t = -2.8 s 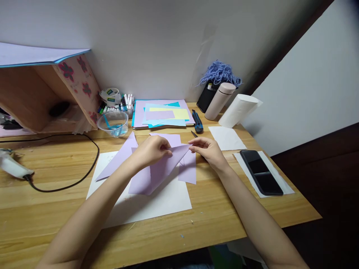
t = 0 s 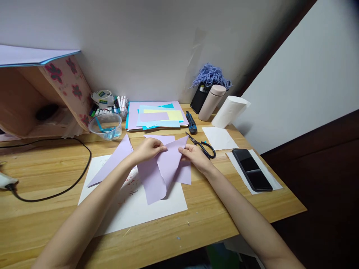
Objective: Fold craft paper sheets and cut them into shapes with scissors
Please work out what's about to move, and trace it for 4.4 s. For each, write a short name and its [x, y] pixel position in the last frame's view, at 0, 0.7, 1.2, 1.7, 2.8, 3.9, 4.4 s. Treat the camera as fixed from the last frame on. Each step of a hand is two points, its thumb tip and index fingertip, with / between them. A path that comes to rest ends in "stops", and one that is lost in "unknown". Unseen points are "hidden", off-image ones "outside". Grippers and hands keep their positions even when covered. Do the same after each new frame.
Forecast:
lilac folded sheet trimmed into a triangle: [162, 168] [165, 168] [166, 162] [166, 161] [162, 153] [165, 174] [172, 163]
left hand: [169, 149]/[158, 154] [168, 145]/[162, 152] [166, 142]/[160, 149] [164, 140]/[157, 147] [156, 135]/[153, 141] [166, 151]/[164, 155] [143, 139]/[139, 144]
right hand: [179, 148]/[177, 150] [174, 154]/[173, 156] [173, 156]/[172, 159] [172, 162]/[172, 165] [174, 162]/[178, 165] [180, 155]/[184, 161] [191, 146]/[191, 151]

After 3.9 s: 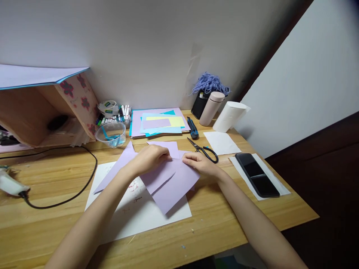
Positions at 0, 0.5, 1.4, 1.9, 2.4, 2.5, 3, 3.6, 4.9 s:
black scissors: [203, 150] [203, 150] [201, 152] [203, 141] [181, 160] [182, 161] [183, 159] [181, 160] [180, 163]
lilac folded sheet trimmed into a triangle: [168, 179] [175, 168] [161, 129] [158, 117] [166, 125] [168, 127] [168, 128] [166, 129] [166, 132]
left hand: [169, 157]/[167, 161] [146, 145]/[143, 151] [149, 135]/[144, 145] [144, 129]/[141, 139] [152, 135]/[149, 145] [154, 136]/[150, 146] [155, 136]/[149, 146] [155, 137]/[148, 146] [155, 139]/[148, 147]
right hand: [183, 160]/[187, 166] [193, 151]/[194, 157] [205, 155]/[207, 151] [199, 141]/[198, 145] [190, 154]/[173, 166] [190, 153]/[174, 166] [190, 152]/[174, 165] [186, 154]/[175, 166] [182, 158]/[174, 168]

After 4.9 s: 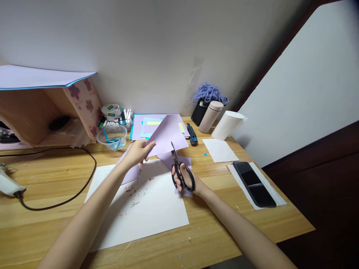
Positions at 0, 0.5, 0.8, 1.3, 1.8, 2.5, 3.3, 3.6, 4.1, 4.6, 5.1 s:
lilac folded sheet trimmed into a triangle: [167, 137] [168, 138] [167, 140] [169, 145] [170, 147] [169, 148] [158, 160] [159, 161] [159, 160] [161, 162] [164, 164]
left hand: [156, 144]/[149, 151] [159, 145]/[152, 152] [158, 145]/[152, 152] [162, 148]/[157, 154] [163, 150]/[157, 156] [164, 151]/[158, 157] [160, 144]/[156, 152] [162, 145]/[159, 152] [162, 145]/[159, 153] [165, 146]/[158, 155] [168, 149]/[160, 157]
right hand: [182, 164]/[173, 174] [182, 163]/[174, 173] [178, 164]/[175, 173] [180, 163]/[174, 172] [181, 162]/[175, 172] [181, 162]/[176, 172] [175, 168]/[172, 176] [178, 167]/[172, 177] [175, 168]/[172, 177] [176, 169]/[172, 176] [178, 168]/[175, 179]

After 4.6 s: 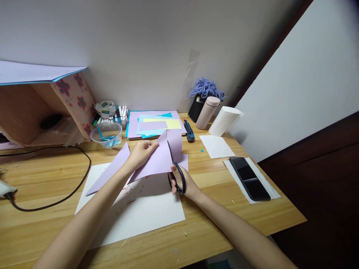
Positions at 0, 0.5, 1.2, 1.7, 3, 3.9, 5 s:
black scissors: [174, 167] [176, 166] [172, 171] [174, 170] [175, 169] [181, 162] [202, 154]
lilac folded sheet trimmed into a triangle: [156, 159] [159, 161] [152, 170] [155, 174] [156, 177] [146, 169] [137, 160]
lilac paper offcut strip: hidden hidden hidden hidden [177, 154] [177, 154] [175, 169]
left hand: [160, 144]/[153, 153] [163, 146]/[156, 155] [158, 142]/[153, 152] [161, 144]/[155, 155] [165, 147]/[157, 157] [156, 143]/[149, 153] [166, 163]/[161, 164]
right hand: [171, 166]/[168, 174] [173, 165]/[171, 176] [168, 170]/[167, 181] [172, 168]/[169, 185] [171, 167]/[162, 174] [181, 156]/[176, 167] [186, 157]/[186, 152]

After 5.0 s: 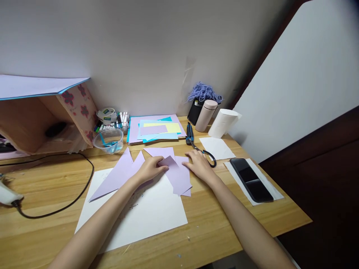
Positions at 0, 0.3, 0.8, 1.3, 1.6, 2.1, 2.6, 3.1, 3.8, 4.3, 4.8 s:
lilac folded sheet trimmed into a triangle: [139, 164] [139, 164] [139, 164] [139, 164] [139, 164] [139, 164] [139, 175] [140, 172] [143, 179] [151, 176] [146, 172]
lilac folded paper triangle: [160, 152] [160, 152] [160, 152] [160, 152] [160, 152] [160, 152] [166, 156] [162, 161] [154, 176] [160, 175] [154, 177]
lilac rectangular paper strip: [183, 176] [178, 183] [193, 141] [179, 152] [161, 133] [151, 131] stops
lilac paper offcut strip: [176, 173] [173, 166] [165, 150] [171, 154] [159, 134] [150, 132] stops
left hand: [167, 166]/[162, 168] [164, 159]/[162, 161] [158, 153]/[159, 152] [163, 154]/[166, 155] [153, 139]/[154, 137] [139, 166]/[131, 157] [139, 190]/[135, 170] [135, 183]/[136, 182] [140, 183]/[143, 186] [154, 198]/[150, 177] [138, 182]/[143, 174]
right hand: [186, 160]/[186, 155] [186, 163]/[188, 163] [206, 142]/[208, 138] [183, 153]/[189, 152] [188, 149]/[193, 149] [171, 168]/[177, 157] [169, 168]/[171, 166] [163, 173]/[166, 177] [149, 189]/[150, 201] [156, 180]/[150, 190] [168, 169]/[170, 163]

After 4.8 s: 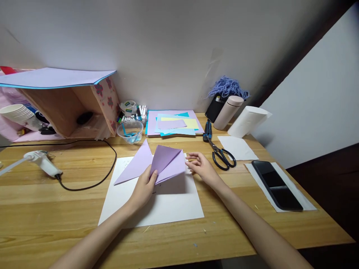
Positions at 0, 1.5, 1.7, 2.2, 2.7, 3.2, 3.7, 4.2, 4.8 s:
lilac folded sheet trimmed into a triangle: [166, 162] [186, 148] [200, 137] [198, 138] [195, 139] [186, 143] [184, 148] [168, 161] [166, 167]
lilac folded paper triangle: [174, 167] [187, 150] [200, 138] [198, 140] [195, 141] [185, 145] [182, 149] [167, 163] [165, 168]
lilac folded paper triangle: [136, 164] [136, 164] [143, 159] [143, 158] [141, 155] [145, 169] [135, 171] [157, 171] [165, 171]
left hand: [158, 171]/[161, 164] [147, 174]/[145, 154] [142, 175]/[140, 157] [139, 171]/[140, 163] [135, 162]/[133, 153] [141, 159]/[135, 170] [132, 162]/[128, 178] [150, 164]/[153, 174] [160, 172]/[165, 180]
right hand: [187, 162]/[189, 157] [203, 152]/[200, 153] [206, 149]/[205, 149] [204, 152]/[202, 149] [202, 154]/[200, 150] [198, 154]/[195, 154] [195, 157]/[192, 158] [180, 170]/[178, 170] [172, 183]/[168, 181]

